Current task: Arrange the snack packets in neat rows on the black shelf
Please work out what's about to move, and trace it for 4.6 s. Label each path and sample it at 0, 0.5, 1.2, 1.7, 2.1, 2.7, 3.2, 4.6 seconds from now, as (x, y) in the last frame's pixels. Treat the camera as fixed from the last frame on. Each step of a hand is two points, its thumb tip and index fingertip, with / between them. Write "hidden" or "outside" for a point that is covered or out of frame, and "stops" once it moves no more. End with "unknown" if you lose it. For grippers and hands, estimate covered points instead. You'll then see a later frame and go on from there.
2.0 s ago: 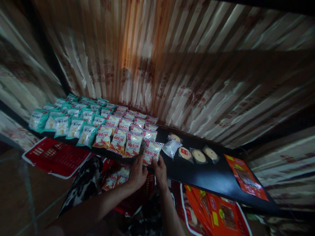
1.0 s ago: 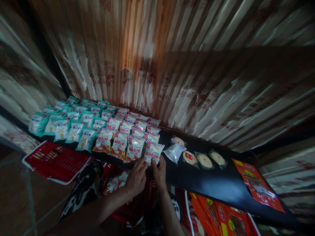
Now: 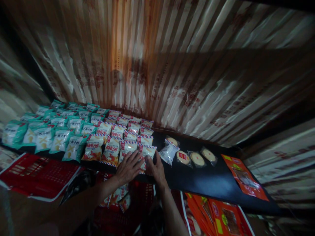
left hand: (140, 169)/(145, 160) (140, 169)/(144, 159) (139, 168)/(143, 161) (139, 168)/(144, 159) (140, 168)/(143, 159) (140, 169)/(143, 158) (134, 167)/(134, 155) (130, 161)/(131, 150)
right hand: (150, 157)/(154, 150) (148, 153)/(149, 150) (146, 154)/(152, 148) (150, 154)/(156, 148) (149, 153)/(155, 148) (150, 154)/(155, 149) (145, 161)/(154, 152) (142, 159)/(150, 151)

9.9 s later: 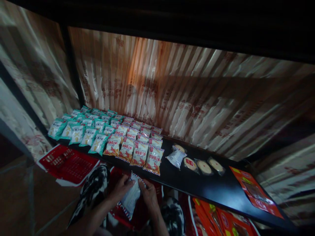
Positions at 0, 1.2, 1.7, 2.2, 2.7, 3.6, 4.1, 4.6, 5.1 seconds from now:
red and white snack packet with striped edges: (130, 197) (131, 201) (130, 202) (132, 199) (133, 198) (131, 200) (127, 198) (124, 201) (124, 206)
right hand: (140, 180)/(136, 186) (141, 187)/(139, 185) (139, 193)/(137, 193) (142, 194)/(140, 193) (142, 194)/(140, 194) (141, 200)/(137, 203) (137, 203)/(139, 202) (136, 203)/(136, 201) (133, 201)/(130, 199)

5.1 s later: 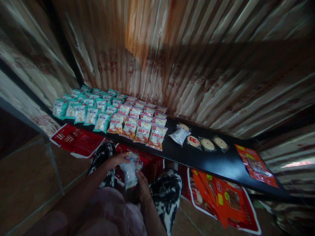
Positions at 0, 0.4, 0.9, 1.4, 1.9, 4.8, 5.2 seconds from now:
red and white snack packet with striped edges: (129, 174) (133, 169) stops
right hand: (137, 171)/(135, 169) (140, 171)/(139, 170) (142, 170)/(141, 170) (143, 169)/(141, 169) (140, 171)/(142, 167) (141, 172)/(141, 165) (141, 171)/(139, 165)

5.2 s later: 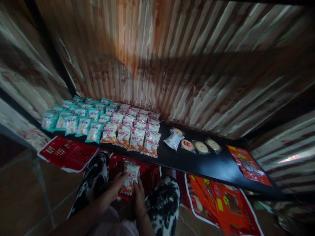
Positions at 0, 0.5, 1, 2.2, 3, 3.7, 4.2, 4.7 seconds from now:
red and white snack packet with striped edges: (130, 179) (132, 180) (135, 178) (168, 162) (169, 156) (176, 142) (173, 136) (177, 135)
white snack packet with striped edges: (174, 140) (174, 140) (174, 140) (174, 140) (174, 140) (174, 140) (174, 140) (190, 140)
left hand: (130, 173)/(128, 174) (131, 173)/(129, 172) (133, 170)/(132, 170) (161, 167)/(159, 159) (163, 163)/(162, 155) (168, 153)/(165, 144) (169, 146)/(164, 139) (172, 143)/(168, 138)
right hand: (136, 182)/(134, 175) (138, 181)/(135, 177) (141, 179)/(139, 176) (173, 166)/(169, 163) (175, 160)/(171, 160) (183, 143)/(177, 145) (179, 135)/(175, 138) (182, 136)/(179, 138)

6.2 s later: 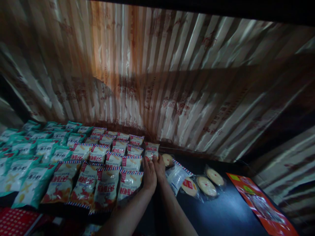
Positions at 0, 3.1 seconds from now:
right hand: (155, 155)/(154, 154) (147, 213)/(144, 199)

